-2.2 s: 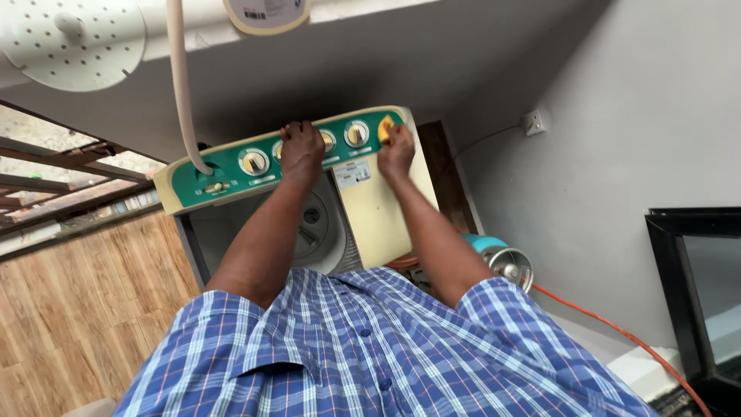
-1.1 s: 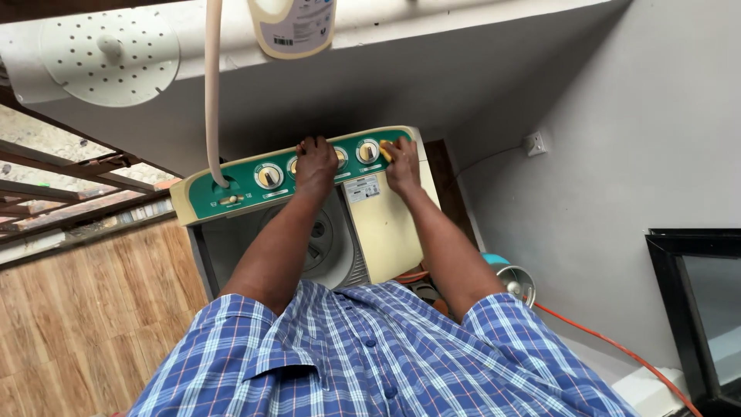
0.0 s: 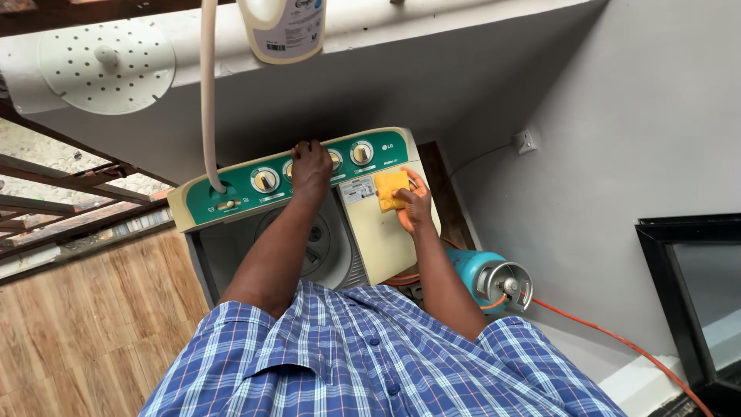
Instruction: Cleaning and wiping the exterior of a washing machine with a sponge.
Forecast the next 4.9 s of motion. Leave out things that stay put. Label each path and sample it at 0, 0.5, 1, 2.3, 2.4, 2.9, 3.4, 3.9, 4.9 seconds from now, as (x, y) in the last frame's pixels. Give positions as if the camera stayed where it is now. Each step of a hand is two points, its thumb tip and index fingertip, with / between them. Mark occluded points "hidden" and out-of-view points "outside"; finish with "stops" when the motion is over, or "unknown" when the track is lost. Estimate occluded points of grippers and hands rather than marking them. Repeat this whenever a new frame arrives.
yellow sponge: (391, 190) (400, 163) (373, 169) (379, 155) (378, 160) (385, 154) (368, 181) (350, 164) (352, 150)
left hand: (315, 167)/(316, 155) (312, 169)/(315, 138) (308, 170)/(305, 146) (306, 173)/(307, 150) stops
right hand: (396, 190)/(406, 167) (398, 167)/(413, 139) (370, 172)/(383, 168) (378, 157)/(374, 147) (374, 161)/(375, 150) (391, 159)/(384, 147) (374, 178)/(374, 172) (351, 167)/(358, 157) (364, 160)/(350, 139)

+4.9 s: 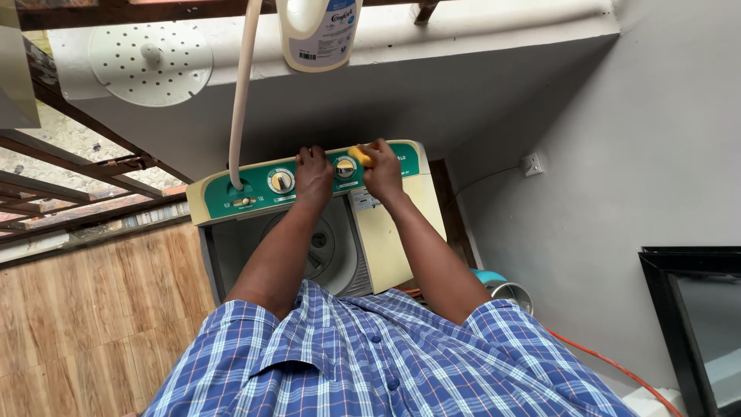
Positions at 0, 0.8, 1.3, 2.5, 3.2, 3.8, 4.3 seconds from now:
yellow sponge: (360, 155) (354, 182) (355, 168) (356, 164) (343, 189) (353, 184) (335, 183)
right hand: (371, 166)/(358, 145) (362, 182)/(359, 177) (367, 171)/(360, 157) (360, 172)/(361, 158) (350, 196)/(347, 187) (357, 193)/(359, 176) (345, 191)/(334, 176)

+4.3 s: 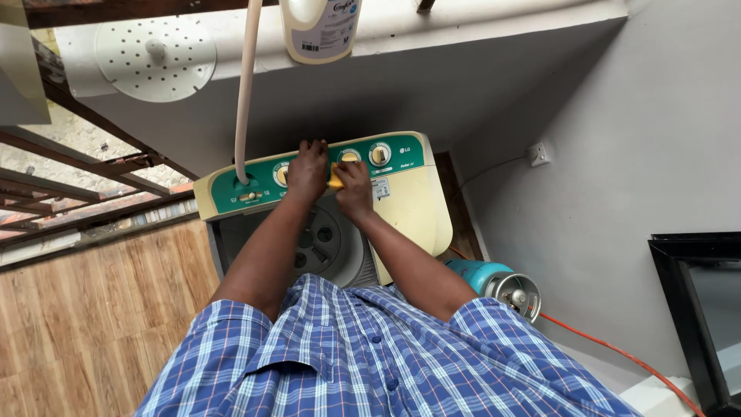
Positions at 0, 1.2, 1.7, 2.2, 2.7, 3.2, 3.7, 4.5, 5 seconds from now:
yellow sponge: (336, 177) (379, 166) (352, 187) (387, 167) (347, 189) (394, 145) (346, 199) (377, 164) (401, 140)
left hand: (319, 167)/(323, 139) (312, 175)/(323, 140) (314, 175)/(322, 140) (307, 174)/(303, 141) (305, 171)/(300, 144) (300, 167)/(296, 141) (301, 170)/(294, 141) (299, 173)/(292, 142) (308, 184)/(291, 141)
right hand: (347, 185)/(335, 169) (385, 178)/(380, 162) (359, 192)/(354, 179) (394, 178)/(390, 164) (352, 200)/(352, 183) (400, 160)/(394, 143) (357, 206)/(348, 194) (389, 170)/(380, 158) (413, 151)/(402, 134)

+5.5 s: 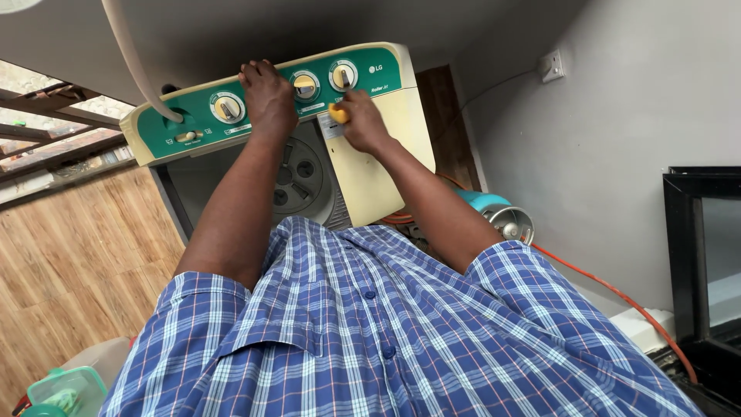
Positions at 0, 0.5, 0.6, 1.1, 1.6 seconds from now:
yellow sponge: (338, 112) (348, 158) (347, 145) (355, 153) (371, 129)
left hand: (276, 106)/(263, 67) (276, 104)/(261, 58) (286, 109)/(262, 58) (285, 100)/(268, 54) (300, 112)/(271, 55)
right hand: (352, 120)/(337, 108) (356, 159)/(344, 161) (362, 143)/(342, 145) (354, 162)/(351, 160) (380, 132)/(367, 132)

